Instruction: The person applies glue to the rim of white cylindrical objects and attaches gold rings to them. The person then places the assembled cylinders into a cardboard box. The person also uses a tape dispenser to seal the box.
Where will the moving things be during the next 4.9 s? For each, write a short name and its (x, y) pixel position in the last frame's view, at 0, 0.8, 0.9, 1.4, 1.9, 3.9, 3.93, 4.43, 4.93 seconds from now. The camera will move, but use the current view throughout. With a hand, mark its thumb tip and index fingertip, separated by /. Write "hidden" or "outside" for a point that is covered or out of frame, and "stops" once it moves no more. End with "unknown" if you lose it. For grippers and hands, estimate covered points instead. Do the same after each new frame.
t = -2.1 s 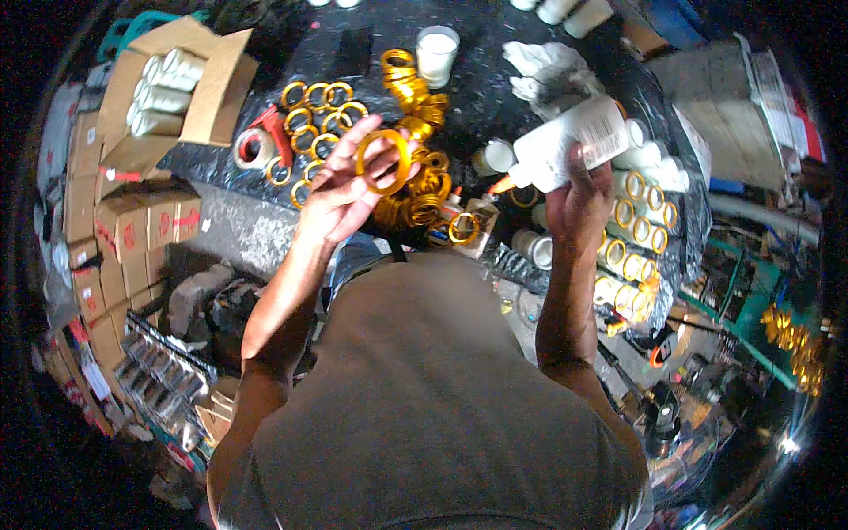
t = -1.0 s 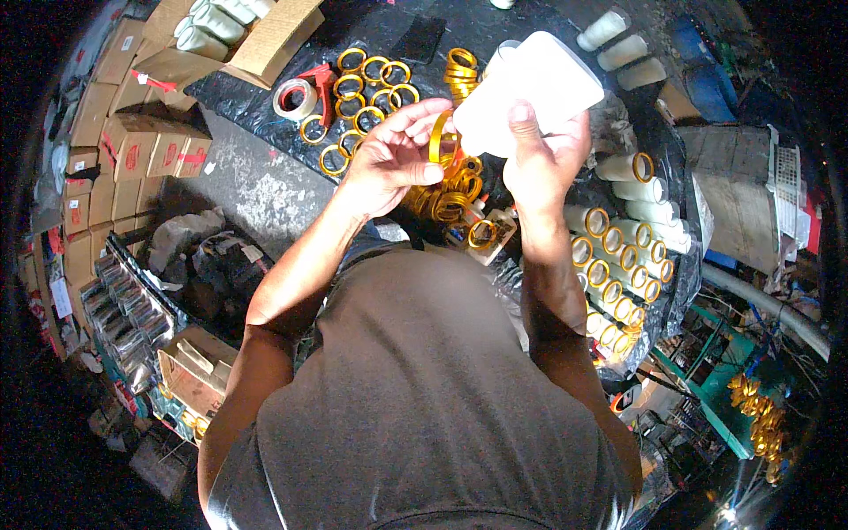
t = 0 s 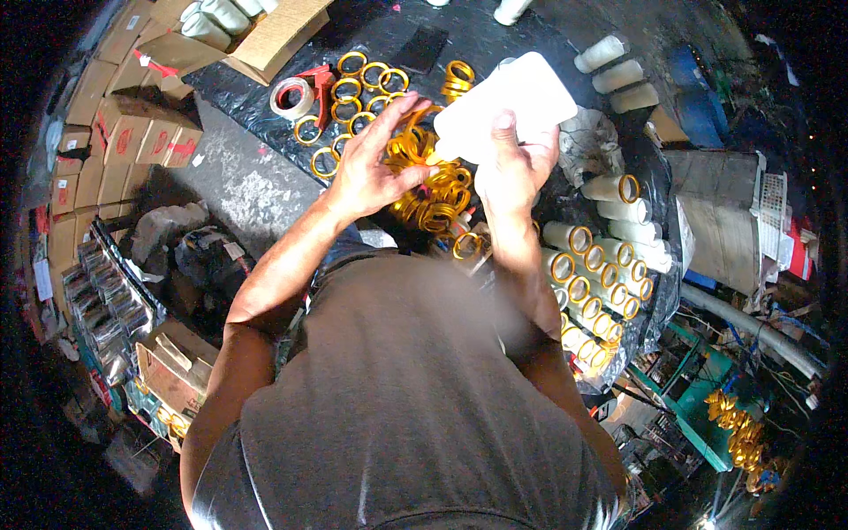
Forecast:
white glue bottle: (504, 109) (518, 103) (517, 104) (554, 130) (545, 140) (540, 151) stops
gold ring: (423, 136) (440, 135) (441, 136) (418, 134) (389, 143) (403, 145) (407, 146) (444, 140) (523, 79)
left hand: (432, 170)/(411, 91) (441, 169)/(428, 96) (442, 170)/(429, 98) (424, 165)/(402, 103) (393, 175)/(366, 116) (412, 188)/(368, 107) (416, 190)/(373, 106) (431, 186)/(416, 88) (493, 112)/(484, 71)
right hand: (502, 110)/(530, 82) (501, 106)/(538, 84) (497, 108)/(536, 87) (576, 125)/(560, 113) (541, 141)/(548, 134) (513, 157)/(517, 140) (500, 167)/(504, 141) (454, 169)/(461, 111) (512, 95)/(528, 64)

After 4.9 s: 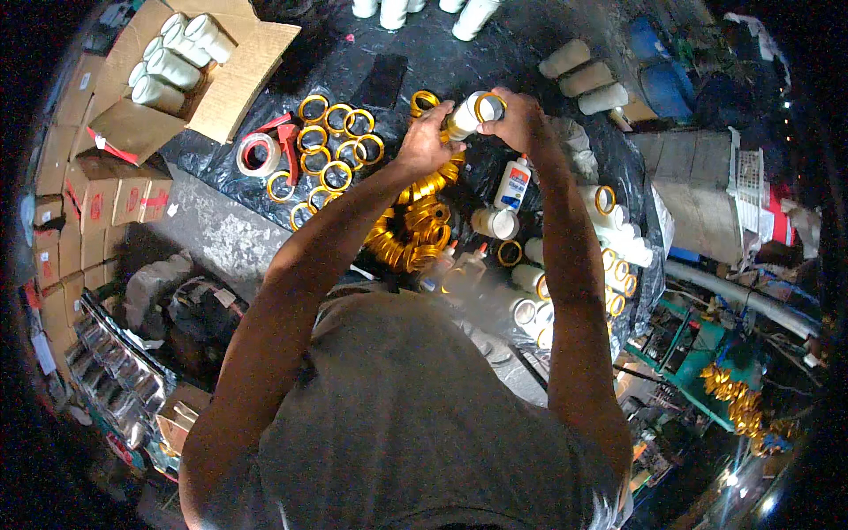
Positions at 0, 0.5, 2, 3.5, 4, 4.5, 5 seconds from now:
gold ring: (490, 109) (476, 108) (299, 242) (312, 284) (198, 175) hidden hidden
white glass candle: (470, 114) (470, 115) (380, 298) (389, 293) (259, 149) (191, 42) (224, 64)
left hand: (463, 147)/(450, 105) (475, 134)/(463, 98) (276, 243)/(310, 178) (279, 248)/(327, 222) (186, 142)/(219, 121) (197, 50)/(207, 44) (226, 74)/(230, 82)
right hand: (481, 129)/(494, 92) (476, 128)/(481, 95) (440, 312)/(418, 224) (446, 325)/(409, 241) (281, 166)/(300, 70) (172, 52)/(183, 10) (208, 66)/(216, 40)

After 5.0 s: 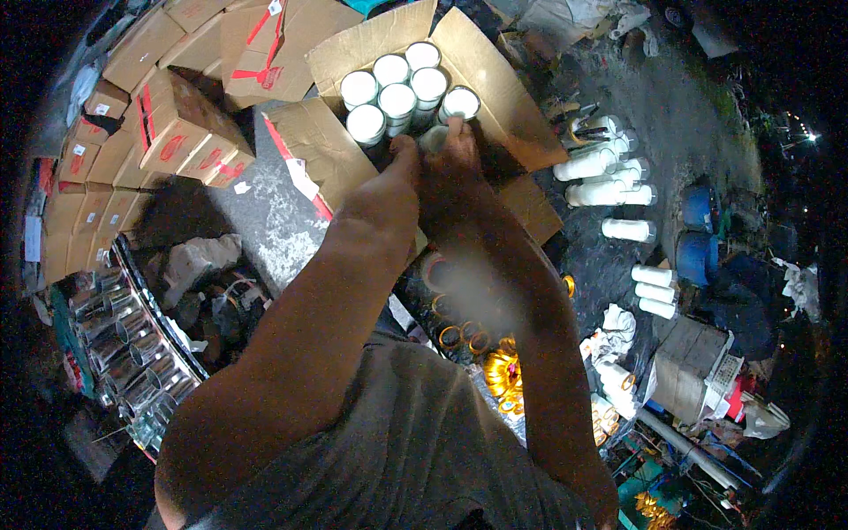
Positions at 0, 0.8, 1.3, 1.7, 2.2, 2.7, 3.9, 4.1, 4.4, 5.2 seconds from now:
white glass candle: (435, 140) (417, 132) (408, 124) (439, 135) stops
gold ring: (520, 305) (520, 305) (520, 305) (513, 303) (622, 225) (620, 189) (633, 228) (593, 194) (449, 149) hidden
white glass candle: hidden hidden hidden (599, 203) (599, 203) (599, 194) (617, 281) (602, 268) (496, 174) (396, 148)
left hand: (420, 141)/(416, 148) (419, 139)/(403, 142) (402, 123)/(396, 125) (408, 191)/(423, 170) (492, 347)/(495, 324) (590, 216)/(584, 187) (630, 294)/(629, 225) (569, 214)/(551, 186) (420, 152)/(438, 145) (352, 254)/(358, 238)
right hand: (430, 140)/(450, 117) (467, 175)/(487, 161) (554, 276)/(560, 277) (502, 313)/(525, 296) (604, 227)/(626, 216) (612, 198)/(622, 175) (562, 313)/(589, 281) (590, 313)/(615, 263) (528, 212)/(534, 173) (400, 164)/(411, 141)

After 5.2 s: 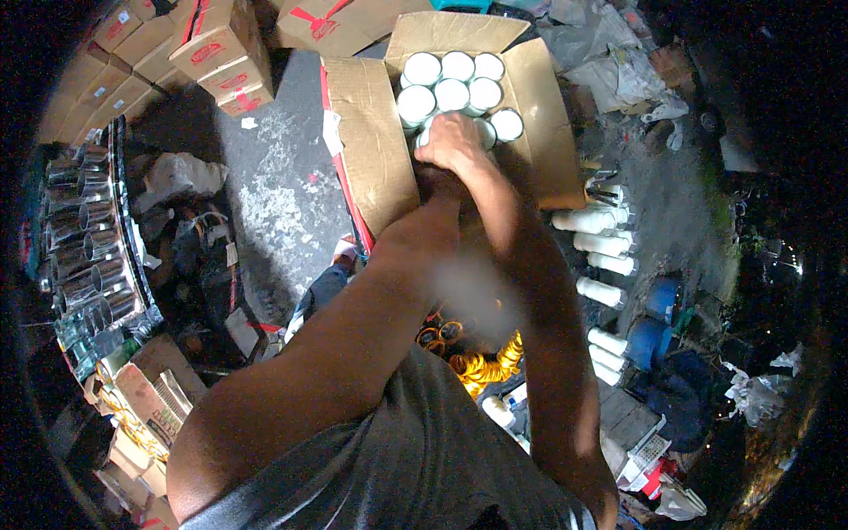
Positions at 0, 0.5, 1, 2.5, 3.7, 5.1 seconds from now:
gold ring: hidden hidden hidden (491, 309) (476, 397) hidden
white glass candle: (578, 211) (578, 211) (578, 211) (423, 324) (398, 354) (467, 174)
left hand: (344, 222)/(354, 208) (431, 183)/(434, 180) (443, 159)/(435, 158) (455, 327)/(456, 314) (415, 391)/(455, 331) (456, 158)/(475, 163)
right hand: (426, 153)/(443, 136) (426, 153)/(455, 134) (527, 234)/(540, 224) (474, 298)/(495, 298) (457, 377)/(470, 338) (502, 244)/(524, 227)

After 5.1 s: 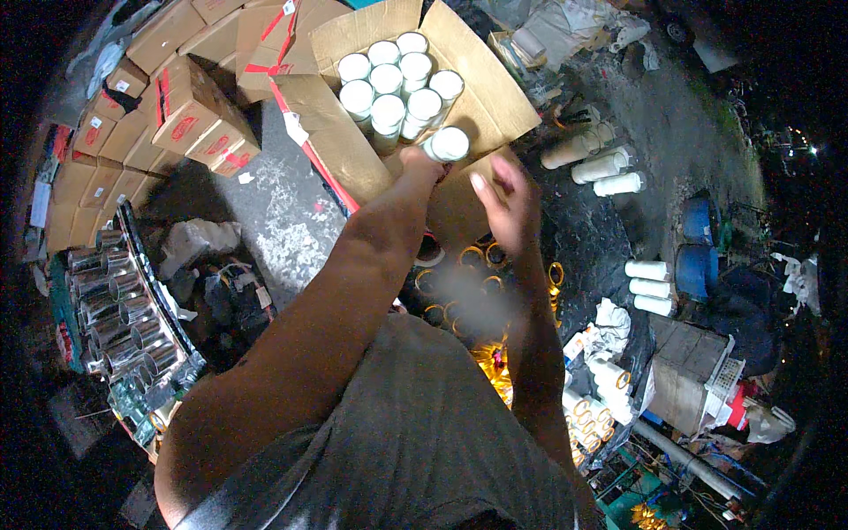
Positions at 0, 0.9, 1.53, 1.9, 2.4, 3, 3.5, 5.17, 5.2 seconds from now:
white glass candle: (444, 146) (399, 146) (366, 137) (391, 148) stops
gold ring: (500, 254) (500, 254) (500, 254) (500, 254) (500, 254) (500, 254) (504, 248) (465, 106) (437, 106)
white glass candle: (567, 151) (567, 151) (567, 151) (567, 151) (585, 166) (389, 290) (372, 316) (508, 180) (486, 167)
left hand: (425, 133)/(445, 132) (388, 178)/(396, 167) (369, 193)/(368, 156) (366, 189)/(358, 151) (416, 286)/(424, 249) (381, 320)/(396, 269) (370, 357)/(378, 300) (421, 110)/(420, 119) (415, 109)/(413, 118)
right hand: (472, 180)/(493, 160) (392, 145)/(404, 132) (363, 147)/(374, 149) (558, 172)/(576, 167) (574, 162)/(599, 166) (480, 277)/(492, 265) (494, 265)/(509, 247) (495, 257)/(524, 193) (495, 242)/(521, 183)

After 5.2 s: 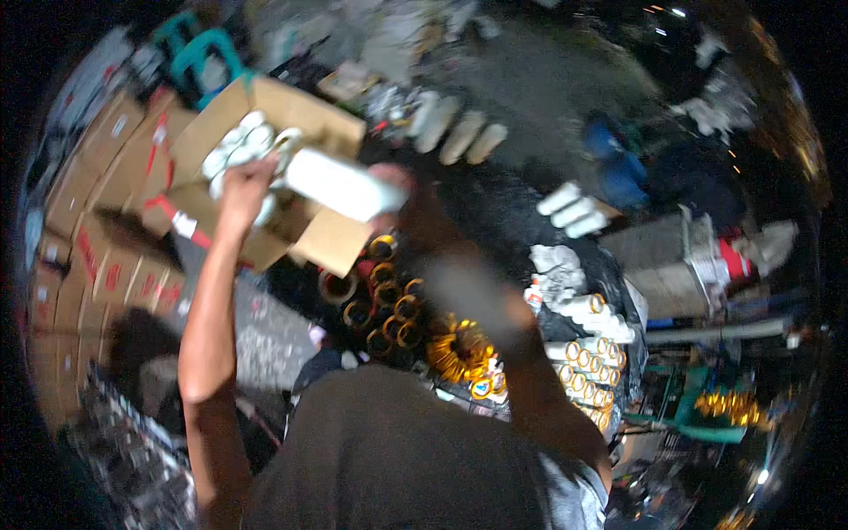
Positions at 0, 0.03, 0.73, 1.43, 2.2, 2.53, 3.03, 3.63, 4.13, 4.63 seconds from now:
gold ring: (282, 150) (266, 162) hidden hidden hidden hidden hidden hidden hidden hidden
white glass candle: (338, 184) (320, 185) (325, 184) (284, 195) stops
gold ring: (383, 246) (383, 246) (383, 246) (383, 246) (383, 246) (383, 246) (383, 246) (375, 248) (385, 251) (363, 301)
white glass candle: (461, 136) (461, 136) (461, 136) (461, 136) (461, 136) (452, 143) (444, 206) (323, 319) (328, 314) (337, 324)
left hand: (256, 171)/(262, 178) (255, 173)/(259, 181) (301, 194)/(310, 196) (260, 239)/(253, 219) (273, 260)/(265, 236) (317, 281)/(311, 252) (419, 279)/(424, 247) (338, 337)/(308, 302) (338, 338)/(309, 294) (343, 345)/(329, 296)
right hand: (357, 246)/(357, 186) (352, 235)/(351, 180) (319, 189)/(318, 176) (275, 195)/(283, 199) (445, 151)/(461, 144) (453, 125)/(478, 124) (441, 221)/(473, 196) (389, 250)/(369, 233) (392, 268)/(385, 242) (379, 323)/(347, 281)

